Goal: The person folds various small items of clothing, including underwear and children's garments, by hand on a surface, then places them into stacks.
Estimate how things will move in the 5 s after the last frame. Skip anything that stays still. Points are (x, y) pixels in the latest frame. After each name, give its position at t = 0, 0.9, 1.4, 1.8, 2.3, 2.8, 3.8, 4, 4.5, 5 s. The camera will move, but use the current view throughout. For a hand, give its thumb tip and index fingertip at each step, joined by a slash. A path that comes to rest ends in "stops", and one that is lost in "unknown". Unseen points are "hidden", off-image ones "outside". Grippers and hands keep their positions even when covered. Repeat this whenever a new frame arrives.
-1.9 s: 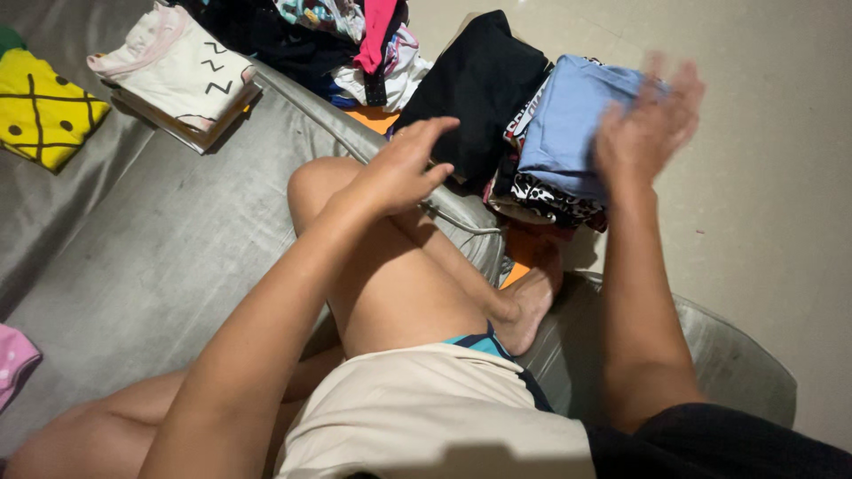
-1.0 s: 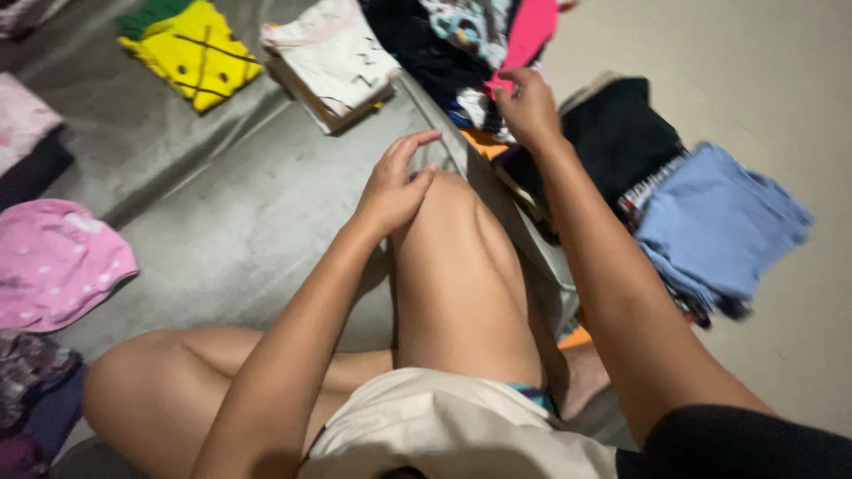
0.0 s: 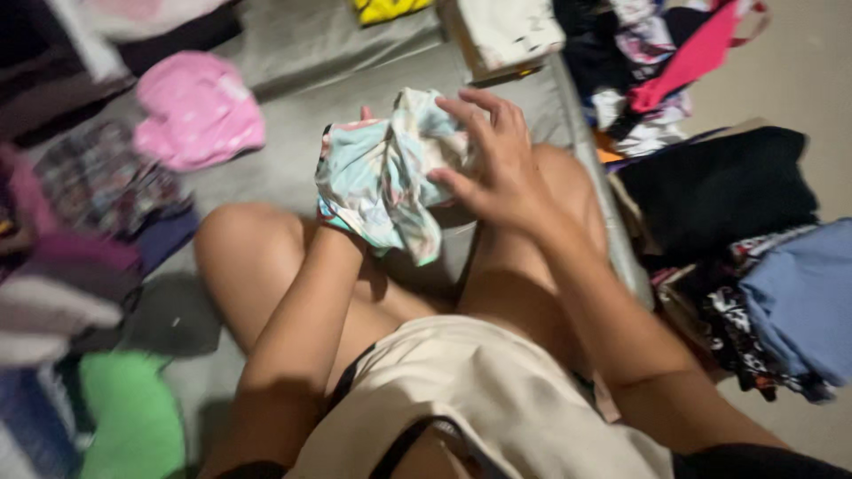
pastel patterned child's garment: (389, 173) (360, 226) (384, 137) (366, 139) (373, 137) (367, 144) (381, 208) (386, 175) (389, 174) (384, 166)
left hand: (383, 118)/(406, 103) (251, 202)/(305, 209) (187, 68)/(238, 68) (228, 151)/(223, 133) (282, 158)/(248, 148) (246, 167)/(236, 166) (161, 158)/(120, 143) (228, 141)/(200, 125) (269, 135)/(237, 112) (252, 128)/(230, 118)
right hand: (435, 172)/(441, 128) (402, 178)/(417, 164) (494, 57)/(482, 33) (379, 286)/(353, 260) (440, 185)/(459, 182) (449, 164)/(443, 165) (557, 78)/(586, 48) (506, 61)/(523, 41) (479, 88)/(493, 70) (455, 151)/(463, 143)

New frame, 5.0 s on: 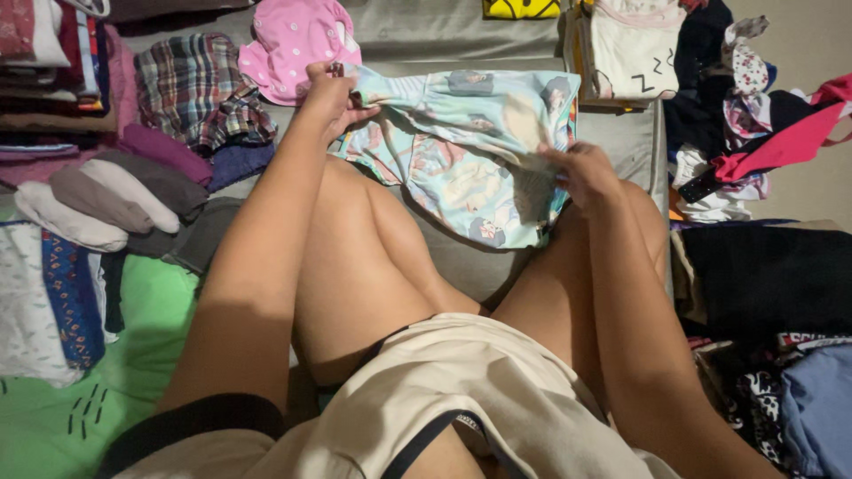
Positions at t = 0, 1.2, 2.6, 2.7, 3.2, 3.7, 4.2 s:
pastel patterned child's garment: (466, 149) (462, 152) (467, 153) (469, 148) (467, 141) (470, 114) (462, 128)
left hand: (357, 79)/(338, 64) (359, 70)/(333, 53) (357, 68)/(360, 72) (379, 91)/(367, 71) (381, 182)/(387, 153) (369, 120)/(362, 116) (381, 134)/(360, 105)
right hand: (541, 153)/(546, 148) (581, 99)/(582, 102) (554, 108)/(554, 112) (554, 105)/(559, 103) (524, 236)/(519, 210) (572, 121)/(573, 109) (549, 144)/(554, 146)

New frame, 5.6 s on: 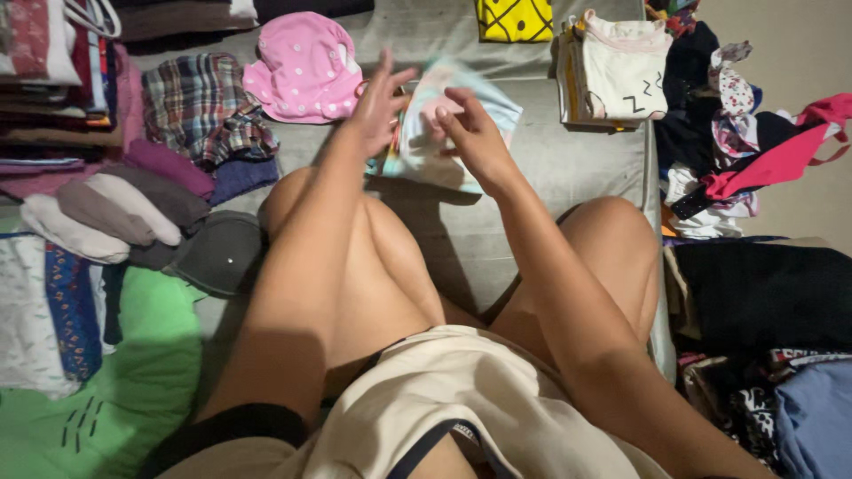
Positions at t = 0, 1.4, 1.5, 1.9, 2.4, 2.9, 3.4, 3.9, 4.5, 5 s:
pastel patterned child's garment: (446, 130) (430, 128) (432, 117) (456, 140) (462, 74) outside outside outside outside outside
left hand: (383, 56)/(414, 73) (411, 119)/(434, 100) (434, 127)/(443, 95) (401, 107)/(446, 110) (440, 57)/(455, 67) outside outside outside outside outside
right hand: (448, 127)/(449, 106) (418, 160)/(431, 103) (426, 152)/(466, 93) (492, 151)/(491, 137) (491, 68)/(495, 41) outside outside outside outside outside

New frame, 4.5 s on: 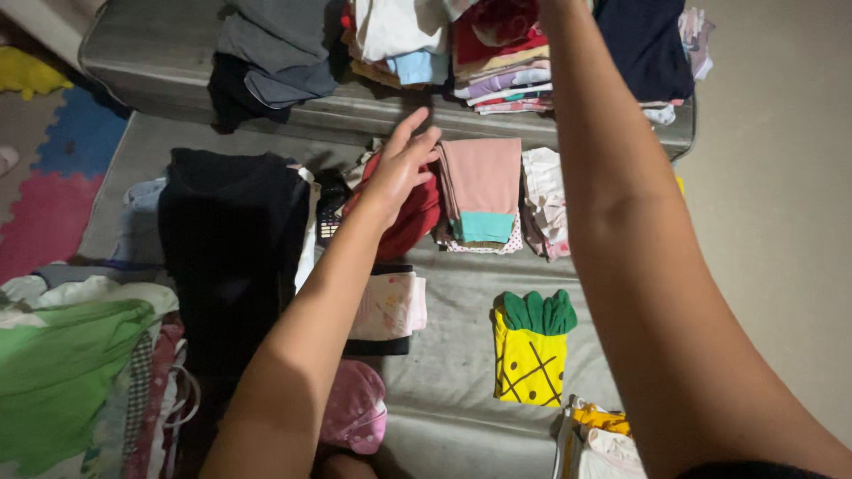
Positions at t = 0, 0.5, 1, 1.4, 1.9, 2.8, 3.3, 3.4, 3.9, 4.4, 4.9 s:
pastel patterned child's garment: (459, 5) (428, 215) outside outside outside outside outside outside outside outside outside
left hand: (432, 133)/(425, 111) (337, 234)/(364, 209) outside/(372, 476) outside outside outside outside outside outside outside outside
right hand: outside (520, 106)/(521, 114) outside outside outside outside outside outside outside outside outside

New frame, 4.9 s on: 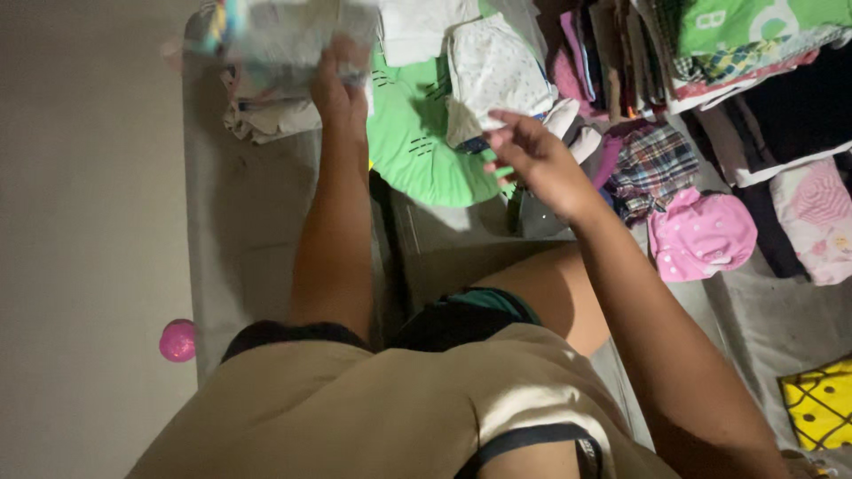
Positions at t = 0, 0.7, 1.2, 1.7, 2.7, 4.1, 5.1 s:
pastel patterned child's garment: (282, 37) (314, 49) hidden hidden hidden hidden hidden
black bra: hidden hidden hidden hidden outside (769, 402) (669, 380)
left hand: (326, 45)/(333, 33) (378, 79)/(368, 89) (851, 381)/outside outside outside (756, 328)/(781, 338) (687, 346)/(708, 300)
right hand: (496, 142)/(491, 118) (532, 158)/(525, 146) (838, 402)/outside outside outside outside (702, 437)/(727, 444)

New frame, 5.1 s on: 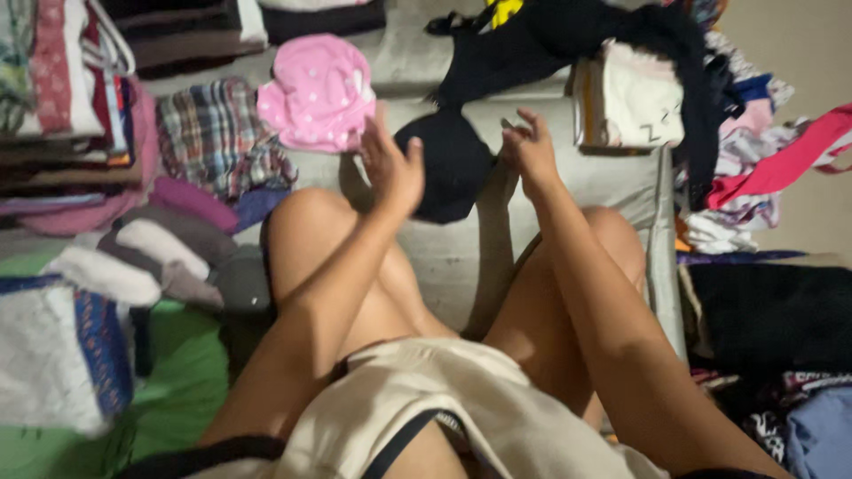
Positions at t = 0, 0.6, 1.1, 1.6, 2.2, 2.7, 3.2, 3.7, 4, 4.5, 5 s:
black bra: (443, 164) (423, 156) (425, 170) (425, 170) hidden hidden hidden hidden hidden hidden hidden
black bra: (559, 33) (594, 13) (580, 96) (503, 74) (438, 147) (432, 143) (452, 167) (454, 179) (454, 204) (238, 327) (207, 451)
left hand: (416, 140)/(375, 110) (504, 158)/(489, 108) (517, 123)/(506, 120) (451, 84)/(471, 74) (378, 132)/(420, 115) (342, 148)/(381, 130) (418, 168)/(373, 121) (469, 148)/(436, 111) (462, 168)/(452, 162) (272, 282)/(250, 239) outside/(42, 464)
right hand: (508, 135)/(518, 114) (602, 29)/(593, 2) (607, 79)/(590, 71) (462, 146)/(474, 128) (503, 160)/(524, 135) (488, 101)/(480, 89) (500, 136)/(505, 131) (471, 146)/(487, 116) (488, 157)/(505, 147) (325, 234)/(310, 179) (233, 391)/(236, 379)

